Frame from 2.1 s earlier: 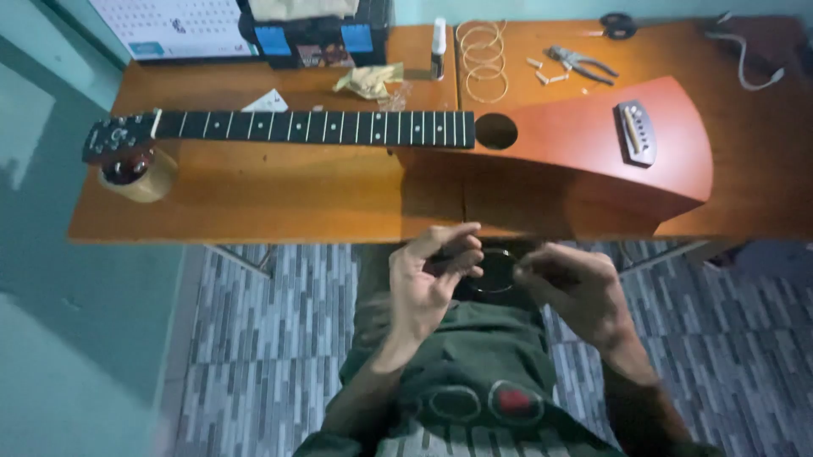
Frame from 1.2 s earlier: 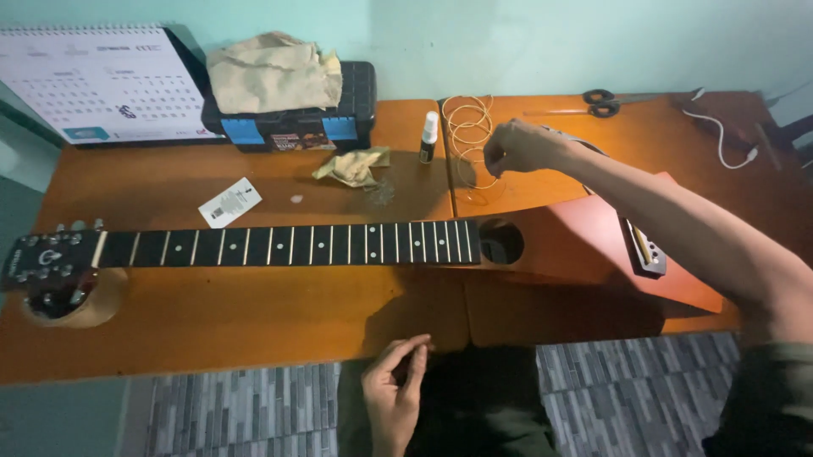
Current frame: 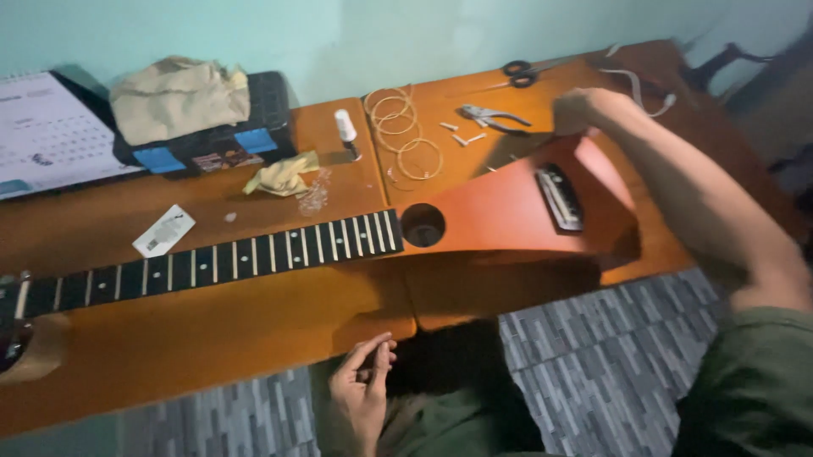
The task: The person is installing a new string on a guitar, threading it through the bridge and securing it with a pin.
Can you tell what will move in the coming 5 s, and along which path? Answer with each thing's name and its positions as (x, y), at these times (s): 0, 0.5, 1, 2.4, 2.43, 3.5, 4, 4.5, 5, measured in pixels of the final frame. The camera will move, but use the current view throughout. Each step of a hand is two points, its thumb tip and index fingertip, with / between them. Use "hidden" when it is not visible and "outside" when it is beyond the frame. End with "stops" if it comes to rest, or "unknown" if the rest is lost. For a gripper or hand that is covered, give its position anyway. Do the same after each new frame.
thin metal guitar string: (559, 135) (543, 142) (485, 192) (548, 183) (547, 184) (545, 184) (556, 183) (515, 184) (491, 194)
left hand: (382, 345)/(390, 336) (375, 333)/(381, 324) (433, 317)/(440, 316) (522, 192)/(517, 194) (522, 192)/(517, 195) (536, 195)/(539, 191) (548, 190)/(560, 176) (501, 214)/(504, 188) (479, 211)/(487, 204)
right hand: (563, 129)/(578, 140) (574, 122)/(563, 126) (615, 216)/(623, 203) (580, 195)/(575, 182) (578, 195)/(573, 182) (556, 191)/(560, 179) (572, 178)/(567, 163) (647, 186)/(648, 188) (648, 177)/(650, 168)

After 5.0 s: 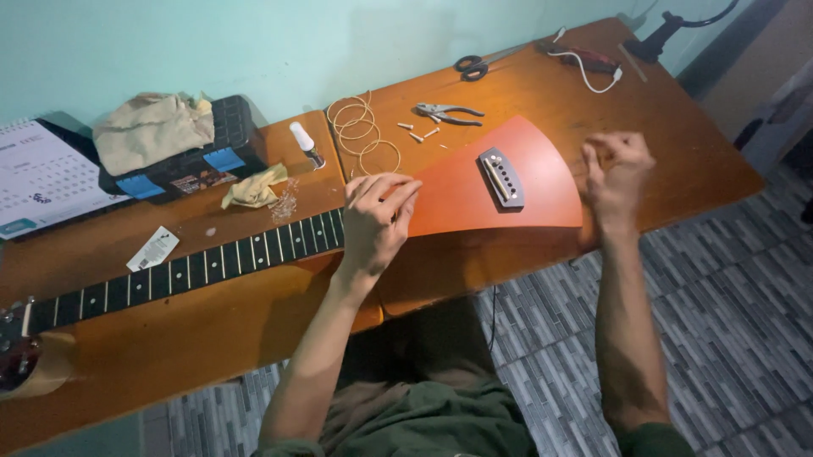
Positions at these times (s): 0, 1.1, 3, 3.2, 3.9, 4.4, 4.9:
thin metal guitar string: (424, 178) (381, 215) (404, 237) (341, 271) (214, 338) (199, 329) (186, 320)
small card with white and black-red sides: (152, 249) (152, 249) (152, 249) (152, 249) (267, 300) (147, 285) (147, 285)
white bridge pin: hidden (441, 120) hidden (427, 130) stops
left hand: (416, 194)/(422, 187) (375, 224)/(380, 213) (404, 272)/(352, 230) (268, 415)/(303, 419) (174, 392)/(192, 383) (230, 309)/(235, 312) (167, 334)/(190, 316)
right hand: (588, 147)/(588, 138) (457, 117)/(451, 111) (441, 204)/(413, 239) (603, 143)/(597, 111) (534, 144)/(508, 124) unknown

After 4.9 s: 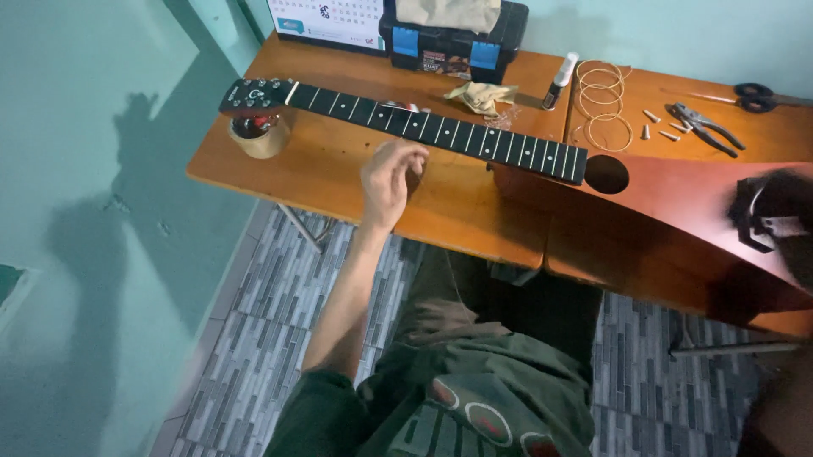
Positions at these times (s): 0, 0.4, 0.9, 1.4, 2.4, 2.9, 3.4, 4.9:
thin metal guitar string: (427, 152) (418, 117) (395, 124) (201, 161) (604, 249) (571, 273) (631, 245) (557, 207)
small card with white and black-red sides: (401, 107) (429, 162) (428, 206) (510, 98) (427, 82) stops
left hand: (410, 153)/(426, 152) (386, 77)/(379, 89) (348, 71)/(346, 89) (282, 77)/(277, 82) (570, 279)/(594, 255) (598, 249)/(596, 204) (500, 219)/(484, 210) (545, 200)/(540, 222)
right hand: (703, 251)/(682, 226) (520, 166)/(507, 94) (416, 181)/(403, 157) (520, 73)/(518, 63) (656, 239)/(626, 236) (584, 331)/(579, 333) outside/(786, 296) (587, 216)/(621, 211)

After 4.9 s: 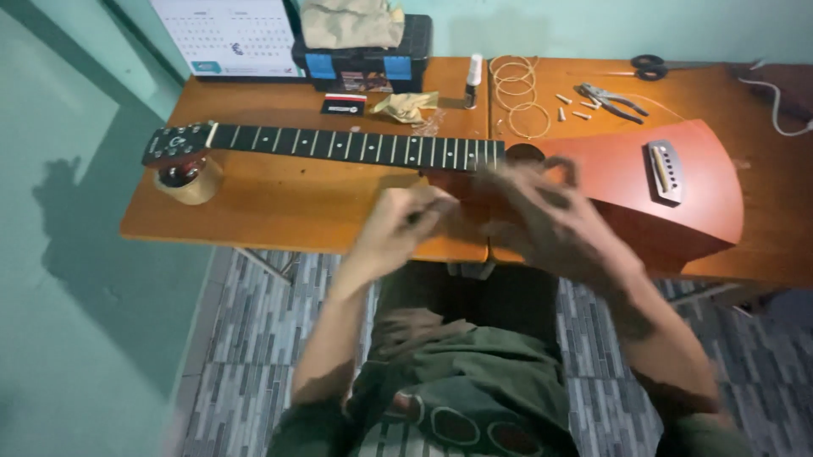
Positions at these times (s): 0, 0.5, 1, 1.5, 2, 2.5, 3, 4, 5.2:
thin metal guitar string: (467, 203) (419, 215) (479, 206) (484, 213) (489, 226) (495, 243) (484, 230) (475, 230) (470, 211)
left hand: (452, 200)/(455, 220) (389, 224)/(403, 233) (475, 205)/(500, 209) (474, 206)/(491, 206) (485, 222)/(494, 217) (489, 228)/(501, 244) (473, 224)/(484, 240) (420, 200)/(431, 208) (434, 198)/(454, 210)
right hand: (497, 206)/(524, 196) (523, 170)/(510, 171) (493, 224)/(482, 219) (504, 194)/(490, 192) (500, 216)/(489, 222) (488, 214)/(482, 194) (492, 224)/(495, 215) (671, 160)/(551, 189) (475, 266)/(468, 273)

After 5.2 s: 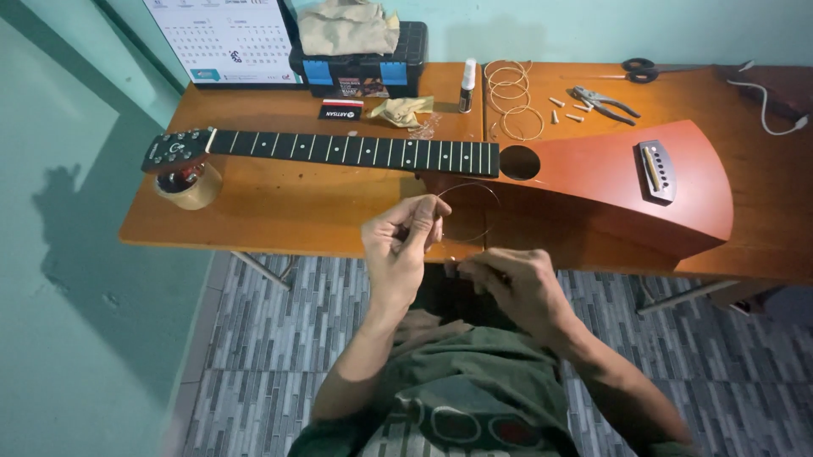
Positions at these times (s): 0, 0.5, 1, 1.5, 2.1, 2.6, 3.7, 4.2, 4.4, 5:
thin metal guitar string: (467, 212) (474, 217) (472, 210) (480, 216) (492, 244) (499, 217) (496, 251) (493, 236) (482, 215) (439, 226)
left hand: (432, 200)/(452, 212) (435, 204)/(452, 216) (401, 181)/(417, 188) (441, 220)/(456, 222) (490, 241)/(489, 257) (428, 236)/(442, 244) (470, 216)/(483, 218) (473, 235)/(486, 219) (460, 214)/(466, 216) (400, 201)/(412, 199)
right hand: (474, 267)/(467, 274) (497, 250)/(480, 259) (569, 349)/(538, 360) (528, 272)/(538, 230) (508, 268)/(471, 206) (610, 209)/(602, 211) (508, 231)/(503, 227) (502, 249)/(489, 253) (519, 256)/(495, 226) (744, 221)/(729, 219)

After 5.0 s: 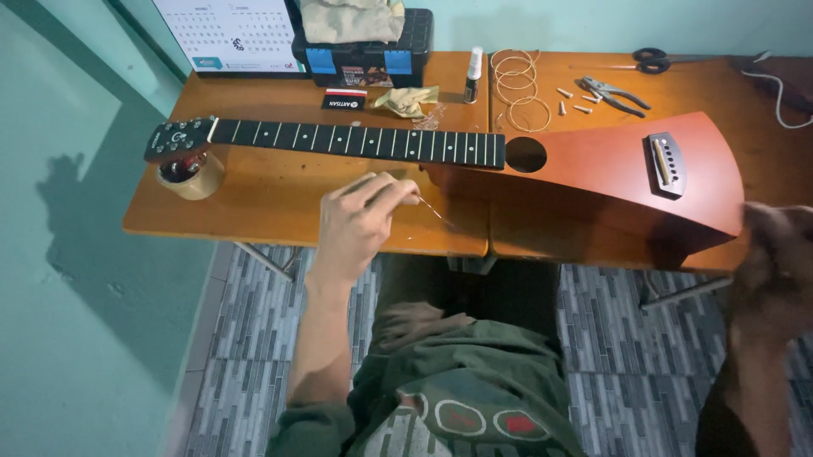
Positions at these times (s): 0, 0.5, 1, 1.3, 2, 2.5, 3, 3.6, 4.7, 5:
thin metal guitar string: (442, 218) (481, 228) (493, 222) (494, 222) (492, 208) (494, 228) (421, 194) (512, 216) (462, 213) (430, 189)
left hand: (403, 192)/(414, 190) (463, 210)/(472, 210) (477, 210)/(476, 205) (475, 207)/(475, 201) (459, 192)/(466, 188) (469, 232)/(476, 215) (380, 181)/(394, 181) (481, 205)/(491, 210) (406, 178)/(419, 171) (386, 175)/(402, 172)
right hand: (755, 216)/(740, 213) (593, 200)/(594, 195) (499, 239)/(488, 235) (507, 249)/(497, 238) (534, 236)/(541, 229) (593, 196)/(577, 188) (705, 185)/(693, 189) (547, 208)/(535, 201) (576, 249)/(561, 225) (712, 203)/(698, 202)

